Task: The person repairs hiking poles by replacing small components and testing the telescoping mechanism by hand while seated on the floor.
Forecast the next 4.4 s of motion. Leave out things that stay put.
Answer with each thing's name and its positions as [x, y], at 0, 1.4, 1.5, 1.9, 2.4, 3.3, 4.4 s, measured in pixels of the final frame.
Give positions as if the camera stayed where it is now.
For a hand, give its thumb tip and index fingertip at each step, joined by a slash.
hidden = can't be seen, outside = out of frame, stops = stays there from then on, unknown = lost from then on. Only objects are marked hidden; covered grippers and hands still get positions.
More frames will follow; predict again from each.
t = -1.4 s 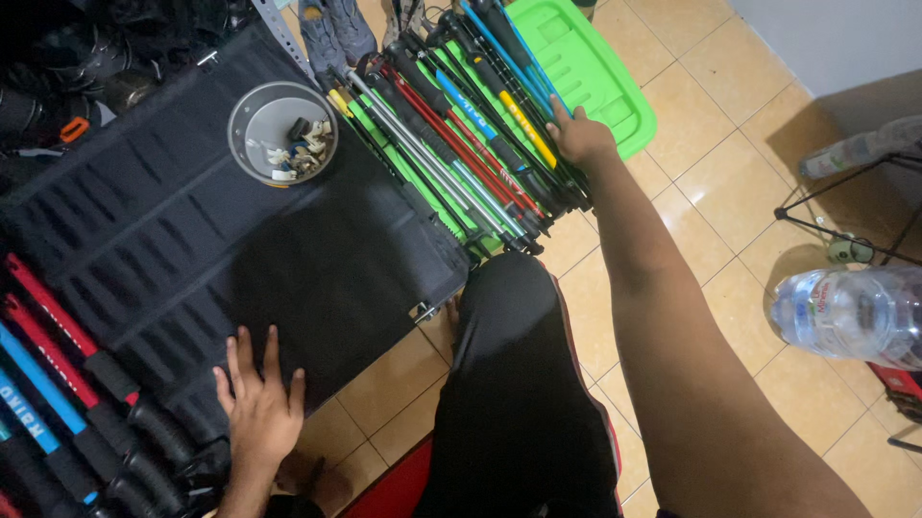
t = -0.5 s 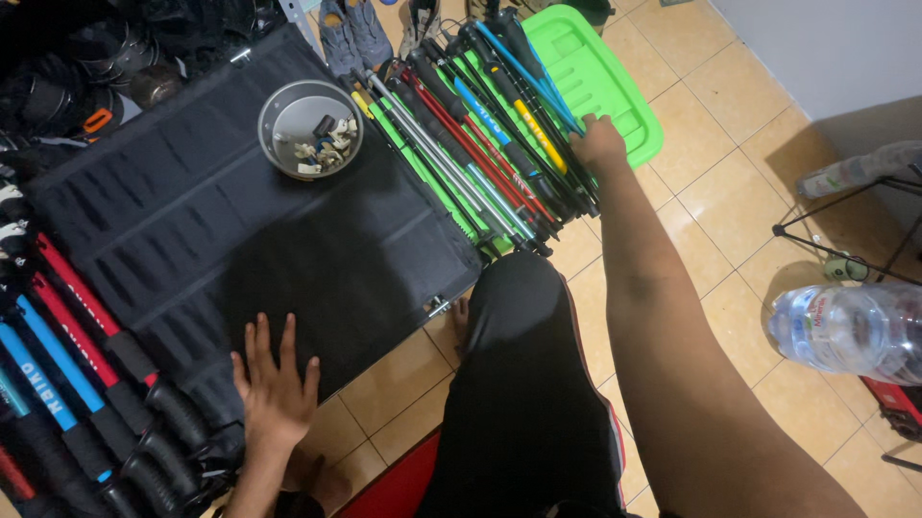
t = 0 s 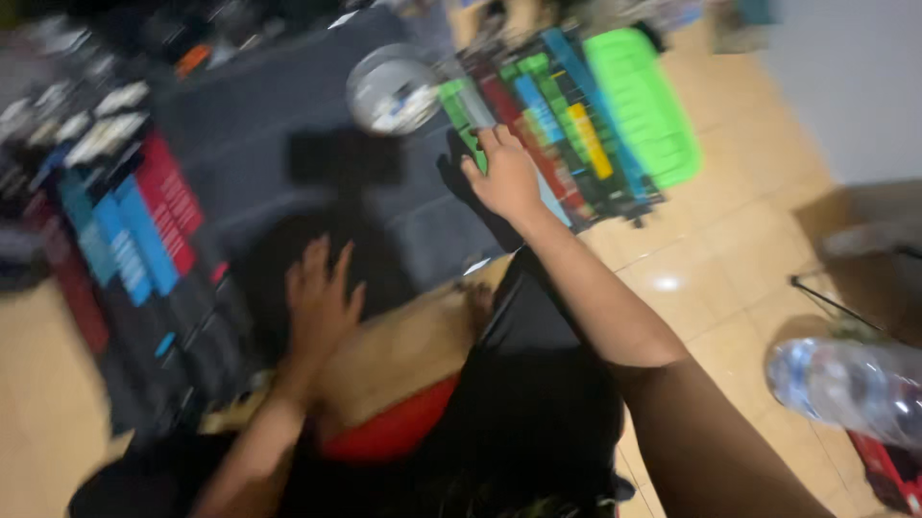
red trekking pole with black grip: [184, 209] [385, 222] [394, 222] [354, 171] [321, 226] [288, 246] [250, 274]
small white locking lever: hidden hidden hidden [150, 60] [147, 150] hidden [388, 214]
left hand: [361, 286]/[349, 245] [332, 341]/[316, 303] [359, 344]/[342, 309] [304, 307]/[295, 311] [341, 288]/[327, 254] [207, 300]/[210, 282] [379, 229]/[376, 210]
right hand: [466, 161]/[476, 139] [373, 203]/[388, 194] [377, 211]/[391, 190] [375, 213]/[355, 173] [337, 257]/[331, 233] [409, 172]/[426, 148] [392, 234]/[382, 210]

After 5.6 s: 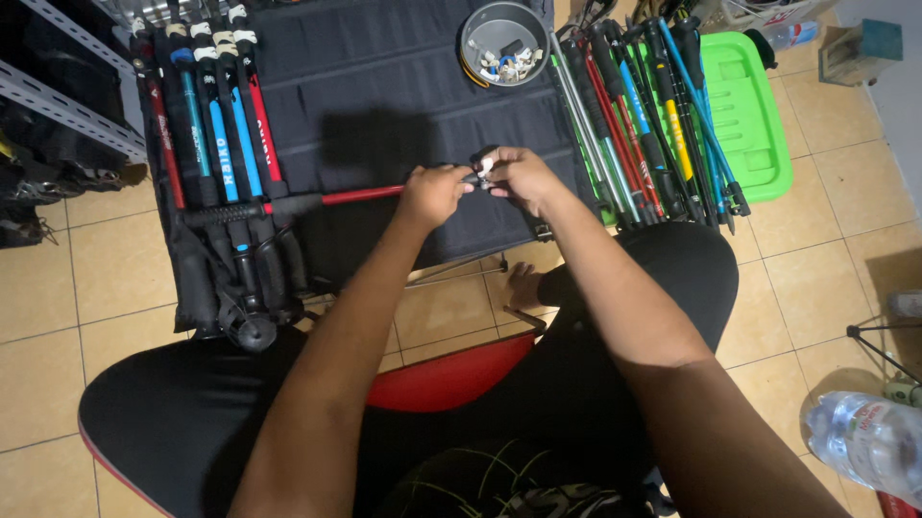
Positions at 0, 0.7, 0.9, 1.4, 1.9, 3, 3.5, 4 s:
small white locking lever: [487, 167] [479, 144] [477, 139] [479, 141] stops
left hand: [467, 186]/[470, 173] [466, 167]/[469, 147] [465, 163]/[469, 145] [468, 165]/[474, 145] [465, 167]/[472, 147] stops

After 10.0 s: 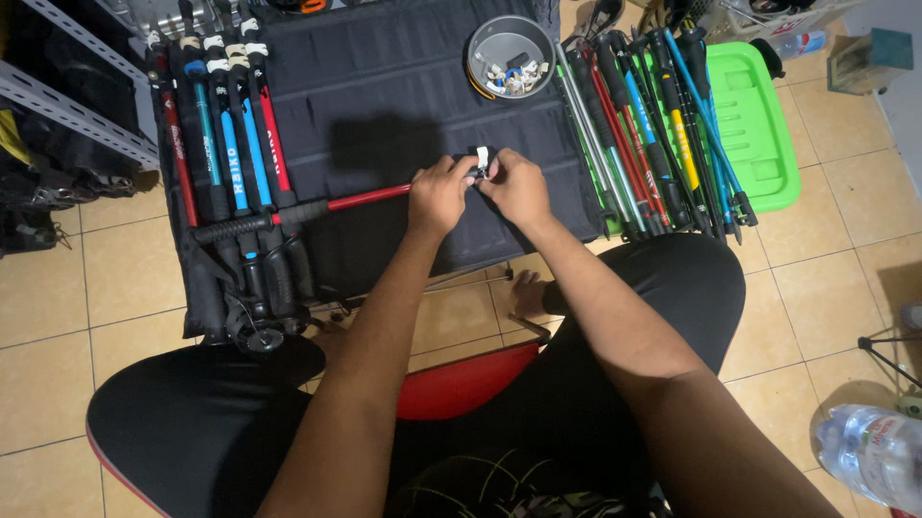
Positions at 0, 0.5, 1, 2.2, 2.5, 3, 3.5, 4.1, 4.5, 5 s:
right hand: [480, 184]/[495, 176] [482, 189]/[493, 174] [474, 186]/[491, 173] [483, 183]/[493, 166] [479, 186]/[492, 168] [484, 185]/[493, 167] [497, 208]/[496, 198] [513, 98]/[512, 92] [515, 107]/[508, 94] [482, 159]/[480, 147]

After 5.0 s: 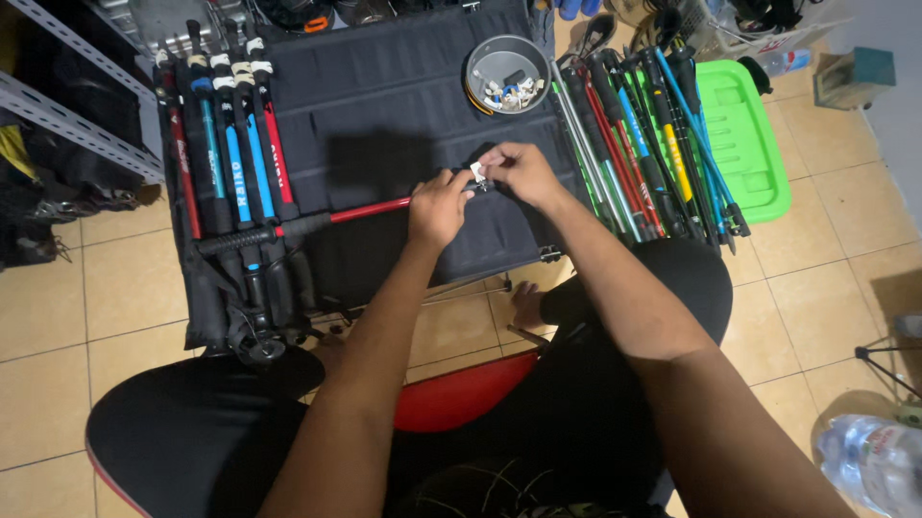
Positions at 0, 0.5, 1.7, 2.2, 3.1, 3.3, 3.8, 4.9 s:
red trekking pole with black grip: [357, 211] [357, 212] [363, 212] [349, 182] [451, 131] [492, 104] [486, 136] [512, 157]
small white locking lever: [477, 170] [493, 147] hidden hidden hidden hidden hidden hidden
left hand: [468, 194]/[472, 177] [469, 195]/[473, 180] [481, 195]/[482, 183] [480, 185]/[480, 173] [453, 143]/[438, 149] [498, 119]/[510, 112] [348, 24]/[352, 21] [318, 90]/[328, 88]
right hand: [482, 172]/[479, 160] [490, 152]/[491, 145] [492, 202]/[501, 191] [492, 186]/[501, 191] [538, 131]/[529, 136] [472, 194]/[477, 159] [545, 190]/[533, 162] [545, 185]/[554, 179]

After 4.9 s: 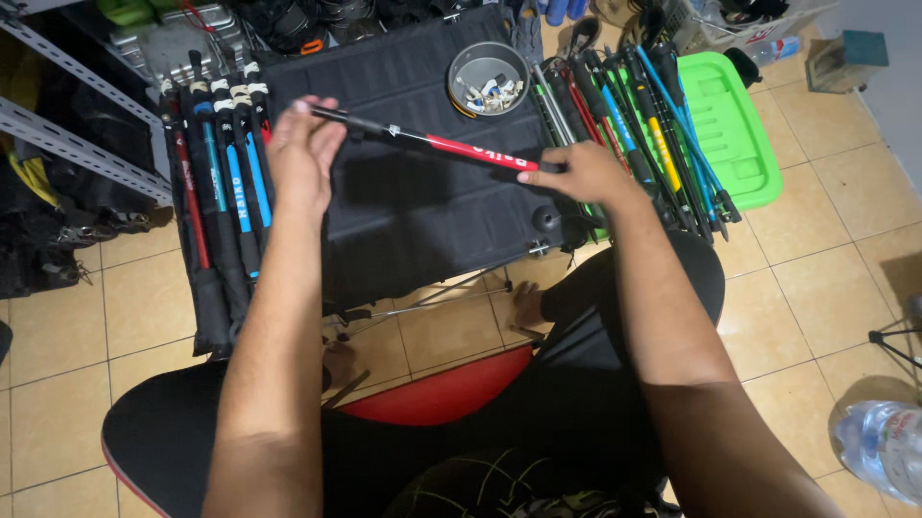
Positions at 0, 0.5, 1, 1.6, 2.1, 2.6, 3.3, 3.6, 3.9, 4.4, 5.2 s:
red trekking pole with black grip: [490, 155] [510, 153] [524, 156] [582, 179] [614, 176] [671, 170] [457, 109] [458, 156] [465, 171] [468, 184] [611, 78]
black lower pole shaft: [346, 119] [323, 142] [351, 161] [374, 191] [385, 175] [359, 148] [426, 122] [427, 135] [442, 143] [449, 161] [594, 75]
left hand: [303, 105]/[313, 103] [250, 128]/[266, 126] [414, 175]/[406, 154] [466, 189]/[458, 178] [497, 181]/[498, 172] [404, 162]/[407, 160] [460, 209]/[479, 202] [457, 234]/[453, 229] [483, 226]/[470, 210] [487, 225]/[484, 225] [600, 174]/[603, 139]
right hand: [521, 180]/[533, 174] [574, 169]/[584, 161] [579, 168]/[579, 155] [475, 194]/[480, 186] [502, 184]/[501, 171] [540, 143]/[543, 134] [394, 29]/[408, 52] outside/[392, 28] [451, 26]/[436, 46] [451, 53]/[441, 66] [587, 102]/[596, 113]

